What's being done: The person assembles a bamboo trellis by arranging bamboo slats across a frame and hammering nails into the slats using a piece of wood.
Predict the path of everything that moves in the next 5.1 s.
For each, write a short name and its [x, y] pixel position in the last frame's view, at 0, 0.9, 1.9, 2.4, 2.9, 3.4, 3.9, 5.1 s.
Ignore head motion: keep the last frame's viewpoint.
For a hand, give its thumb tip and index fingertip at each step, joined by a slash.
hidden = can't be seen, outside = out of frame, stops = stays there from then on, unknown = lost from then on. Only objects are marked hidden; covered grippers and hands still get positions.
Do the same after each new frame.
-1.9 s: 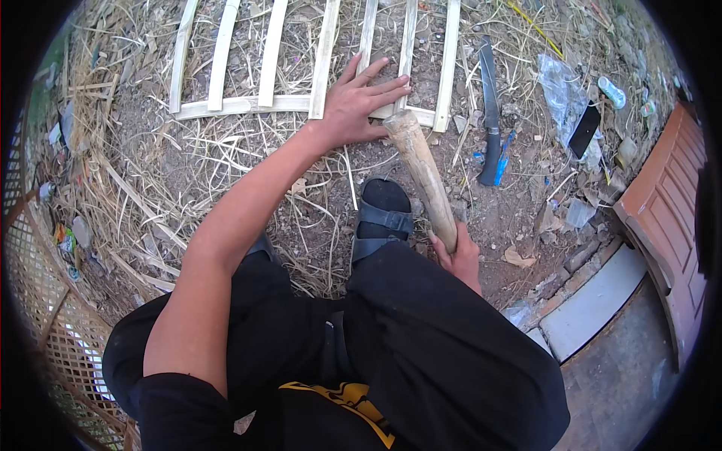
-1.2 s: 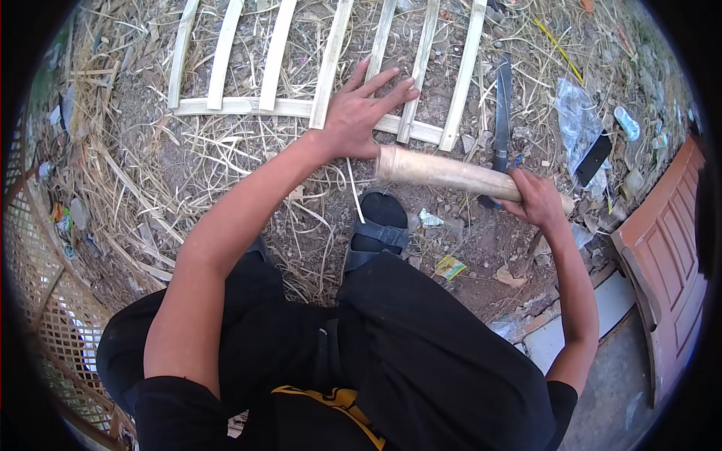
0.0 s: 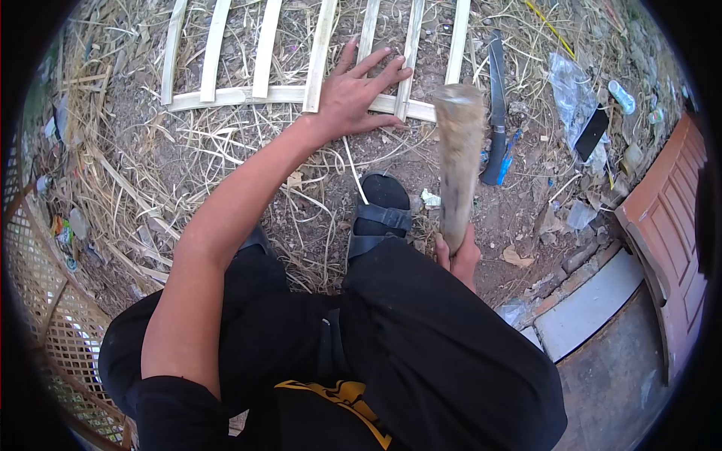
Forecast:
thick wooden stick: [458, 171] [433, 148] [429, 156] [502, 173] [436, 185] [458, 163] [453, 147] [445, 180]
left hand: [399, 125]/[413, 72] [400, 117]/[402, 50] [397, 121]/[407, 65] [399, 123]/[413, 70] [403, 129]/[413, 70] [400, 132]/[408, 67] [393, 129]/[413, 73] [398, 126]/[415, 70]
right hand: [430, 236]/[450, 222] [428, 208]/[445, 198] [422, 218]/[437, 214] [439, 234]/[456, 223] [462, 230]/[479, 215] [489, 195]/[504, 170] [489, 186]/[504, 171] [484, 209]/[496, 183]

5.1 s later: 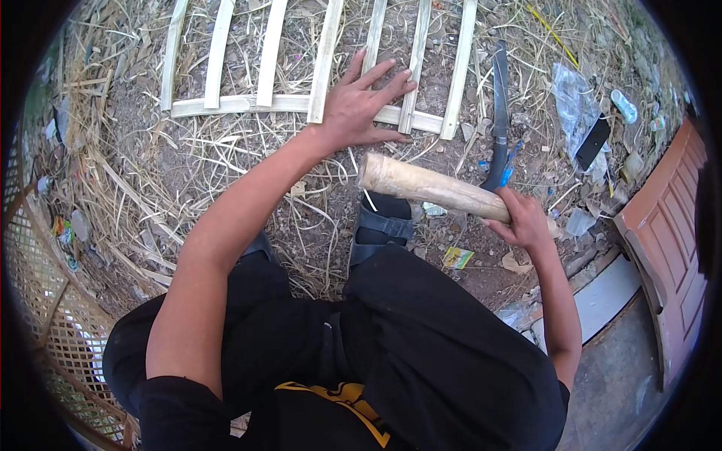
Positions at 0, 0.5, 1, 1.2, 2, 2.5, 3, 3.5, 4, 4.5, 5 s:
thick wooden stick: [447, 191] [486, 169] [499, 105] [499, 129] [495, 132] [493, 132] [498, 124] [492, 104] [501, 66] [455, 180] [442, 182]
left hand: [401, 137]/[419, 82] [406, 136]/[415, 82] [401, 142]/[414, 79] [401, 140]/[415, 79] [401, 146]/[417, 84] [394, 146]/[416, 83] [392, 155]/[413, 79] [389, 160]/[416, 86] [405, 150]/[422, 80] [406, 138]/[423, 90] [403, 136]/[419, 89]
right hand: [484, 219]/[496, 195] [515, 194]/[527, 170] [530, 118]/[531, 88] [529, 127]/[527, 94] [529, 145]/[524, 113] [529, 138]/[523, 106] [528, 135]/[531, 105] [527, 120]/[528, 94] [524, 130]/[532, 112] [435, 231]/[443, 230] [425, 241]/[442, 230]

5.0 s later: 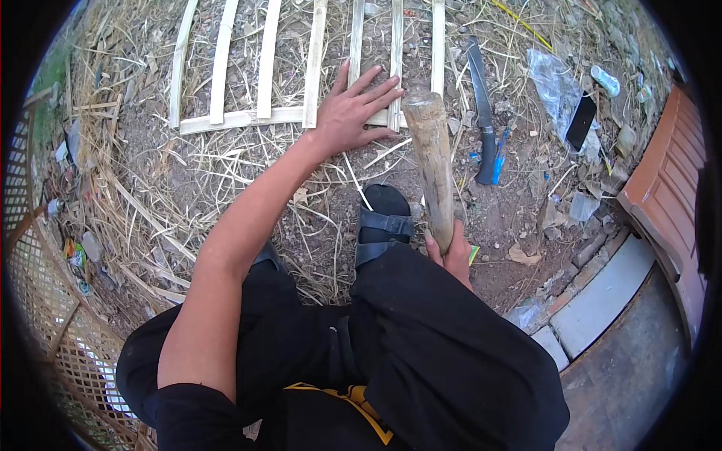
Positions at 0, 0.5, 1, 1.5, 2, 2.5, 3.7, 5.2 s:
thick wooden stick: [435, 175] [440, 172] [446, 189] [430, 183] [446, 189] [443, 188] [437, 199] [448, 188]
right hand: [425, 234]/[441, 222] [428, 227]/[443, 221] [430, 245]/[446, 235] [433, 230]/[448, 223] [440, 240]/[452, 235] [438, 237]/[450, 231] [435, 250]/[452, 232] [436, 239]/[444, 239]

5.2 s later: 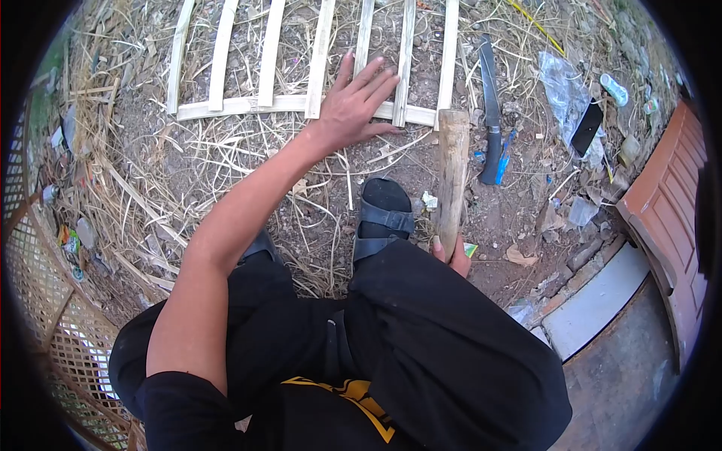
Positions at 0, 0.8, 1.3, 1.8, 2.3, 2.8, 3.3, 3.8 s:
thick wooden stick: [451, 186] [473, 184] [486, 166] [470, 151] [476, 157] [472, 155] [475, 153] [461, 166]
bamboo slat trellis: [322, 39] [329, 17] outside outside stops
left hand: [396, 127]/[400, 74] [406, 109]/[435, 91] [446, 82]/[471, 60] [449, 85]/[468, 56] [467, 47]/[469, 26] [459, 41]/[464, 19] [459, 36]/[459, 14] [452, 35]/[459, 16]
right hand: [436, 237]/[444, 237] [447, 239]/[448, 238] [457, 224]/[461, 220] [449, 201]/[455, 200] [454, 205]/[459, 203] [450, 208]/[459, 203] [456, 208]/[473, 198] [450, 218]/[463, 215]

